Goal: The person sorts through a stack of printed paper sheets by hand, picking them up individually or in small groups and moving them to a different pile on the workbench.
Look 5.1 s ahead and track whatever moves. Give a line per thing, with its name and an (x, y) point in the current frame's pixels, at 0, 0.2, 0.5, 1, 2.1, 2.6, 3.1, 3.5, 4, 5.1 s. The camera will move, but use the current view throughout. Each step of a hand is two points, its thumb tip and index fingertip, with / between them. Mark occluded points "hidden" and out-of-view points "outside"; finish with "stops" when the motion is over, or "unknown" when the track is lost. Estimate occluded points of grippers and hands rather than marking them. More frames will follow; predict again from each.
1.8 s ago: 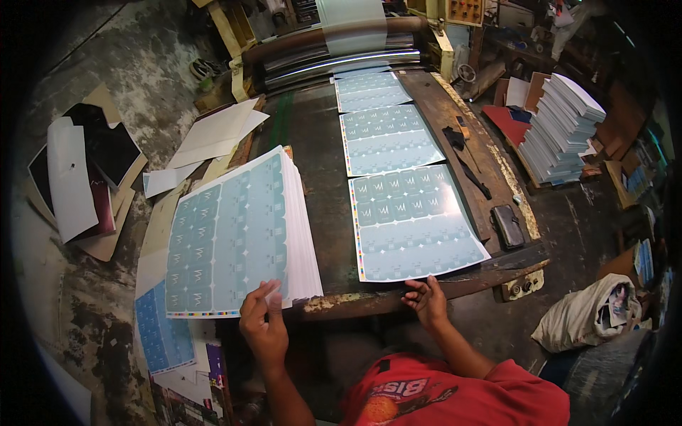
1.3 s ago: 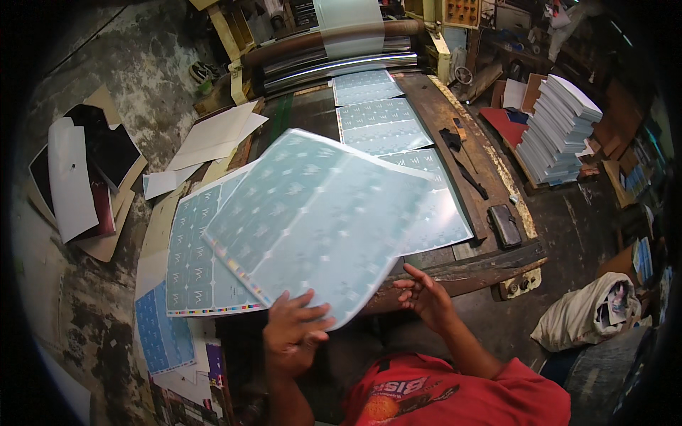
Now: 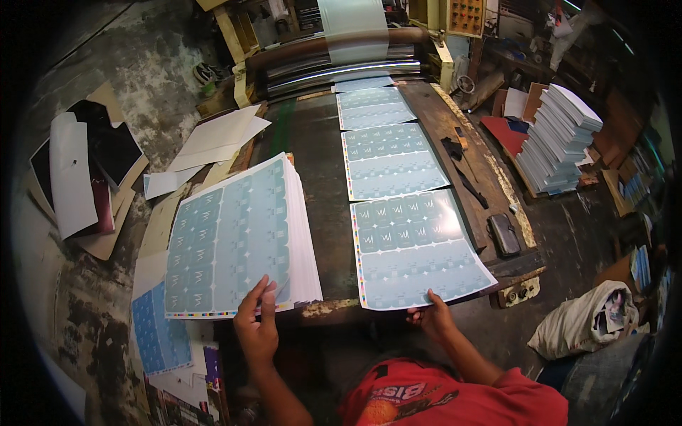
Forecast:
teal printed sheet: (416, 247) (414, 238) (410, 227) (392, 124) stops
teal printed sheet: (226, 239) (226, 239) (228, 236) (342, 238) (416, 262) (415, 230) (386, 117) stops
teal printed sheet: hidden hidden hidden (225, 239) (225, 239) (225, 239) (224, 231) (368, 247) (422, 271) (409, 212)
left hand: (274, 296)/(267, 280) (275, 290)/(264, 276) (256, 288)/(261, 282) (355, 351)/(354, 333) (275, 293)/(275, 289) (286, 294)/(280, 285) (259, 294)/(262, 284) (365, 349)/(361, 325) (289, 303)/(271, 286) (277, 294)/(274, 288)
right hand: (432, 290)/(415, 299) (426, 287)/(416, 288) (429, 288)/(429, 279) (433, 296)/(407, 284) (428, 308)/(415, 315) (427, 267)/(412, 276) (419, 268)/(413, 263) (417, 288)/(405, 284) (424, 318)/(411, 325) (419, 260)/(414, 261)

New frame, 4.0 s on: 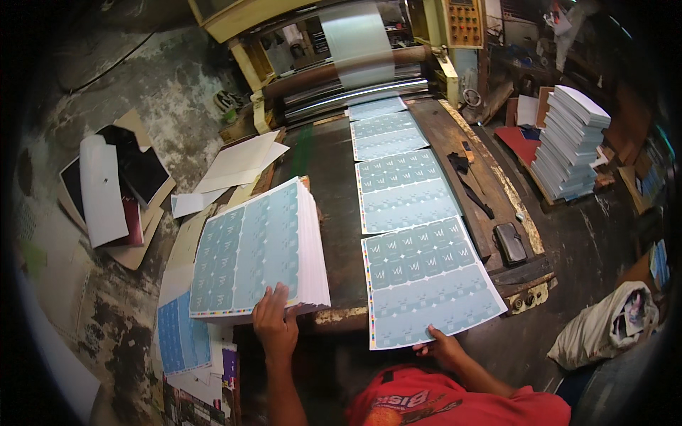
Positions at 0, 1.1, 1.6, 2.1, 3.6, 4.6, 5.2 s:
teal printed sheet: (426, 280) (413, 225) (382, 147) stops
teal printed sheet: (244, 251) (248, 248) (327, 234) (413, 271) (403, 216) (345, 131) (345, 131)
teal printed sheet: hidden hidden (222, 260) (222, 260) (236, 248) (421, 280) (413, 242)
left hand: (299, 306)/(284, 291) (288, 297)/(287, 292) (340, 329)/(338, 316) (309, 309)/(291, 290) (243, 299)/(253, 293) (287, 307)/(279, 291) (271, 292)/(275, 291)
right hand: (431, 326)/(419, 333) (425, 271)/(421, 272) (416, 281)/(394, 271) (426, 314)/(418, 319) (425, 258)/(417, 260) (426, 332)/(414, 340) (429, 274)/(411, 283)

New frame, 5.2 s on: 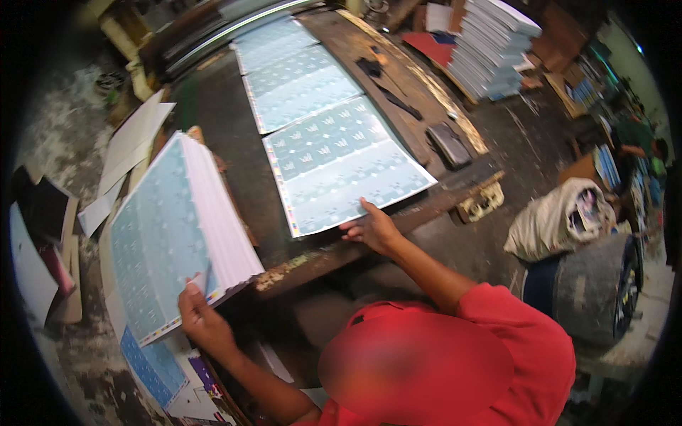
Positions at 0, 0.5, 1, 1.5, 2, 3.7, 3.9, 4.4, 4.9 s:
teal printed sheet: (339, 165) (240, 67) (240, 67) (240, 67) hidden hidden hidden hidden hidden
teal printed sheet: (158, 240) (142, 239) (311, 204) (354, 214) (335, 207) (183, 62) (183, 62) (183, 62) hidden
teal printed sheet: hidden hidden (147, 249) (147, 249) (153, 289) (276, 190) (338, 206) (328, 167) (313, 139)
left hand: (193, 288)/(198, 283) (200, 300)/(207, 288) (264, 303)/(228, 276) (225, 291)/(205, 280) (208, 272)/(196, 269) (285, 308)/(250, 276) (239, 292)/(208, 273) (217, 286)/(209, 278) (179, 297)/(183, 285)
right hand: (364, 198)/(346, 212) (360, 198)/(349, 198) (377, 235)/(368, 238) (392, 259)/(381, 270) (388, 197)/(372, 210) (358, 219)/(350, 223) (378, 240)/(370, 249) (371, 200)/(356, 218) (353, 173)/(341, 183)

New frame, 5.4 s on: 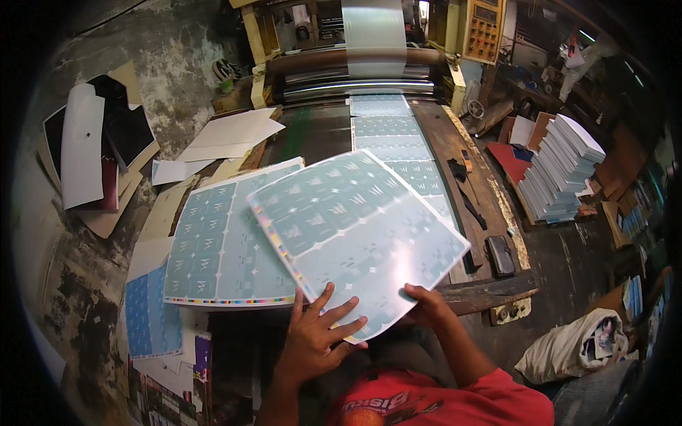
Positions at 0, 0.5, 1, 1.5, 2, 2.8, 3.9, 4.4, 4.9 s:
teal printed sheet: (357, 240) (415, 280) (413, 249) (394, 140) stops
teal printed sheet: (218, 243) (218, 243) (218, 243) (221, 227) (365, 246) (419, 272) (375, 132) stops
teal printed sheet: hidden hidden hidden (234, 234) (234, 234) (234, 234) (252, 223) (405, 266) (419, 282)
left hand: (360, 343)/(358, 318) (294, 298)/(286, 284) (293, 299)/(284, 289) (233, 288)/(244, 279) (367, 354)/(361, 324) (280, 283)/(281, 278) (282, 293)/(286, 287) (327, 317)/(306, 284) (297, 301)/(283, 283)
right hand: (413, 282)/(395, 276) (416, 328)/(405, 335) (423, 297)/(406, 304) (425, 278)/(413, 278) (421, 291)/(407, 283) (424, 322)/(412, 328) (427, 278)/(416, 273) (420, 308)/(413, 310) (420, 332)/(409, 337)

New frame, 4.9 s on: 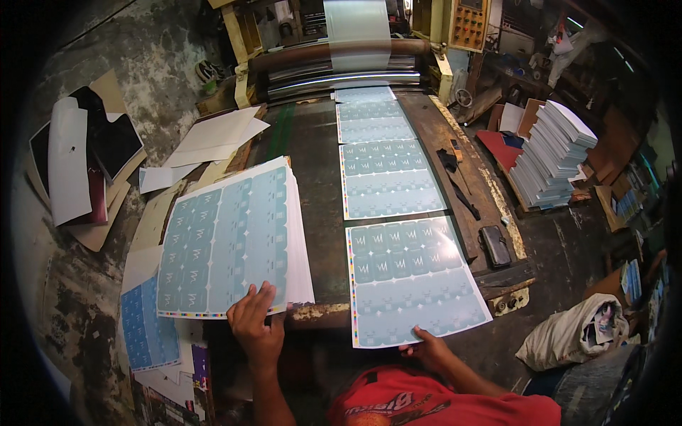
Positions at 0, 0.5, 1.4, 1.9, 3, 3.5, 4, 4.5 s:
teal printed sheet: (411, 280) (403, 245) (359, 163) stops
teal printed sheet: (222, 241) (221, 243) (354, 246) (407, 280) (399, 230) stops
teal printed sheet: hidden hidden (216, 243) (216, 243) (249, 247) (377, 276) (401, 296) (392, 274)
left hand: (287, 306)/(272, 289) (273, 293)/(270, 287) (356, 349)/(349, 325) (294, 310)/(278, 292) (303, 315)/(306, 309) outside/(423, 415) outside outside
right hand: (417, 328)/(406, 333) (421, 286)/(405, 294) (413, 286)/(402, 279) (421, 323)/(411, 329) (432, 277)/(411, 280) (422, 312)/(411, 314) (428, 342)/(414, 349) (430, 311)/(413, 321)

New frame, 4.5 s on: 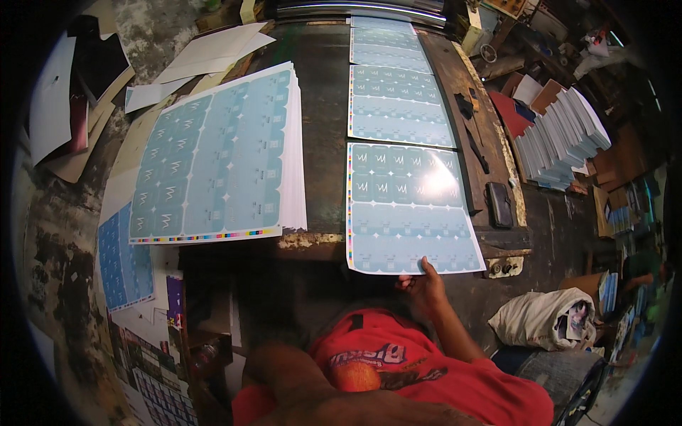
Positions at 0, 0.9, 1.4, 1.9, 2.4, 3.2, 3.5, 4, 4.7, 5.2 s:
teal printed sheet: (409, 207) (405, 8) (405, 8) (405, 8) (405, 8) (405, 8) (405, 8) hidden hidden hidden
teal printed sheet: (211, 158) (211, 158) (208, 157) (306, 137) (409, 205) (406, 149) (437, 117) stops
teal printed sheet: hidden hidden hidden (158, 191) (158, 191) (202, 142) (351, 158) (410, 217) (409, 188) (409, 159)
left hand: outside (357, 418)/(272, 239) (269, 234)/(263, 212) (322, 274)/(326, 270) (278, 238)/(271, 218) (214, 234)/(231, 223) (351, 308)/(344, 287) outside (250, 388)/(219, 367) (260, 234)/(258, 219)
right hand: (426, 258)/(406, 265) (430, 228)/(427, 221) (421, 226)/(406, 219) (432, 224)/(404, 206) (406, 253)/(396, 256) (416, 198)/(404, 200) (420, 228)/(391, 222) (413, 268)/(400, 273) (421, 235)/(403, 242) (421, 208)/(402, 213)

